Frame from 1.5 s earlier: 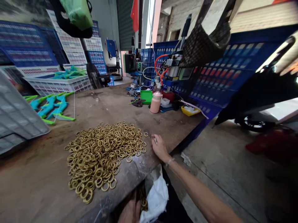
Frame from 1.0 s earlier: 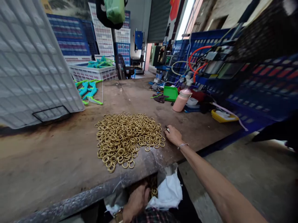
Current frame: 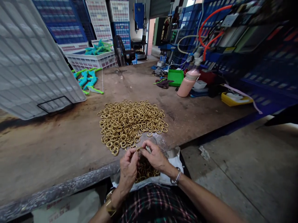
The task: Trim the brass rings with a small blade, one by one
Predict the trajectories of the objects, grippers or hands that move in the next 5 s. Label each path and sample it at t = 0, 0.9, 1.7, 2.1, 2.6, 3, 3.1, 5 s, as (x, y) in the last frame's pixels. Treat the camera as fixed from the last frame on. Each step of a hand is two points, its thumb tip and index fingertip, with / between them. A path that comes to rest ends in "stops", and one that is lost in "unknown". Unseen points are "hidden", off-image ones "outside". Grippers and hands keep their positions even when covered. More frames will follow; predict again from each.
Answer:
small blade with white handle: (148, 149) (149, 150) (142, 156) (153, 135) (151, 133) (150, 144) (149, 149) (145, 143)
brass ring: (139, 149) (142, 153) (140, 153) (143, 158) (135, 165) hidden hidden hidden
brass ring: (149, 134) (149, 134) (149, 134) (149, 134) (149, 135) (145, 145) (141, 150) (141, 160)
left hand: (139, 151)/(140, 152) (142, 154)/(141, 158) (141, 155)/(139, 160) (144, 158)/(145, 163) (138, 152)/(138, 159) (139, 149)/(139, 149) (139, 151)/(140, 151) (140, 160)/(141, 164)
right hand: (142, 149)/(143, 150) (145, 150)/(142, 153) (144, 156)/(142, 153) (155, 137)/(154, 135) (152, 134)/(153, 133) (147, 144)/(145, 143) (144, 149)/(141, 149) (149, 147)/(146, 145)

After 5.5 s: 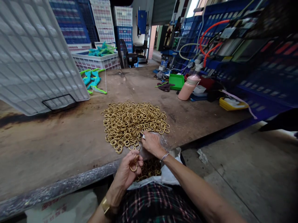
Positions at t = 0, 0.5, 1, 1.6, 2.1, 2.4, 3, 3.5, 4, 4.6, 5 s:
small blade with white handle: (142, 135) (148, 146) (147, 147) (142, 154) (146, 142) (140, 145) (145, 144) (143, 146) (144, 145) (140, 153) (146, 136)
brass ring: hidden (140, 147) (140, 149) (139, 152) (139, 156) (128, 167) hidden hidden hidden hidden hidden
left hand: (137, 153)/(138, 154) (140, 148)/(140, 149) (140, 151)/(142, 155) (140, 150)/(140, 155) (138, 155)/(138, 160) (130, 153)/(131, 155) (137, 149)/(137, 149) (138, 150)/(139, 154) (137, 149)/(137, 155) (136, 149)/(136, 154) (137, 153)/(138, 159)
right hand: (144, 138)/(144, 136) (144, 144)/(143, 146) (141, 147)/(143, 151) (145, 155)/(141, 154) (146, 145)/(145, 143) (140, 147)/(140, 143) (141, 144)/(140, 145) (138, 145)/(138, 149) (138, 145)/(139, 150) (142, 154)/(138, 152) (147, 139)/(145, 137)

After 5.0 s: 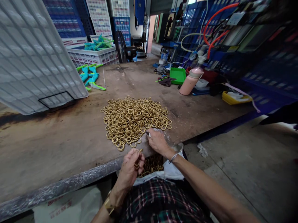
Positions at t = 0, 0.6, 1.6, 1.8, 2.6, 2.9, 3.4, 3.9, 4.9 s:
small blade with white handle: (148, 133) (147, 130) (145, 140) (147, 138) (142, 142) (146, 130) (146, 128) (149, 133) (145, 140)
brass ring: (141, 151) (133, 155) hidden hidden hidden hidden hidden hidden hidden
brass ring: hidden hidden (139, 141) (140, 142) (139, 144) (137, 155) (134, 156) hidden hidden
left hand: (140, 151)/(140, 157) (135, 146)/(135, 149) (139, 142)/(140, 147) (139, 143)/(140, 147) (141, 146)/(141, 151) (139, 144)/(139, 151) (137, 144)/(137, 147) (142, 143)/(144, 140) (138, 138)/(138, 142)
right hand: (149, 136)/(147, 134) (146, 131)/(144, 130) (140, 139)/(139, 143) (142, 137)/(140, 141) (147, 143)/(143, 141) (148, 132)/(146, 130) (147, 130)/(144, 128) (143, 139)/(143, 140) (144, 140)/(141, 141)

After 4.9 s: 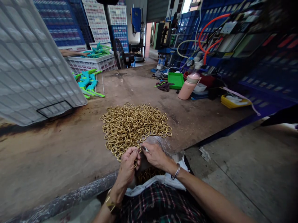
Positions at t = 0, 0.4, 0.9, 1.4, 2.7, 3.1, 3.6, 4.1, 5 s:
small blade with white handle: (145, 149) (141, 152) (141, 152) (142, 153) (149, 139) (147, 142) (147, 143) (141, 153) (141, 138)
brass ring: hidden hidden hidden hidden (141, 145) (139, 150) (140, 151) (138, 151) (136, 166)
left hand: (138, 149)/(138, 152) (138, 150)/(139, 153) (138, 150)/(138, 154) (139, 153)/(138, 159) unknown
right hand: (145, 149)/(141, 151) (144, 153)/(141, 152) (144, 152)/(141, 150) (145, 155)/(141, 153) (144, 144)/(143, 142) (141, 147)/(142, 149) (141, 145)/(142, 151) (144, 154)/(141, 153) (140, 139)/(142, 139)

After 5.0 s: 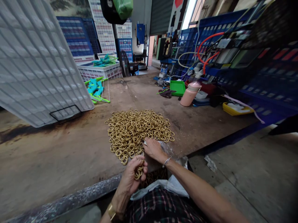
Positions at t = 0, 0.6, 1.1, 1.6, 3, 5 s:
small blade with white handle: (144, 142) (149, 149) (147, 150) (150, 149) (152, 179) (168, 143)
brass ring: hidden (142, 150) (141, 152) (143, 153) (149, 184) hidden
left hand: (142, 158)/(143, 159) (142, 151)/(142, 153) (142, 153)/(143, 157) (142, 153)/(143, 158) (151, 188)/(148, 198) unknown
right hand: (144, 143)/(145, 143) (144, 146)/(143, 151) (141, 148)/(141, 153) (145, 147)/(144, 153) (158, 179)/(153, 177) (173, 146)/(169, 137)

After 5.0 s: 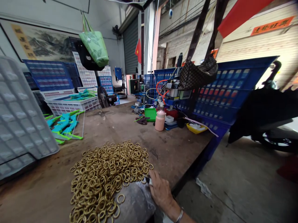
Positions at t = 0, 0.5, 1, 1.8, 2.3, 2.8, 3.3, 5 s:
small blade with white handle: (149, 181) (149, 181) (141, 199) (134, 213) (134, 209) outside (129, 197) (129, 205)
brass ring: (144, 180) (144, 180) (130, 207) outside outside outside outside hidden
right hand: (154, 184)/(149, 172) (157, 185)/(148, 172) (134, 205)/(132, 203) (124, 218)/outside (126, 216)/outside outside (132, 202)/(129, 197) (120, 209)/(119, 211)

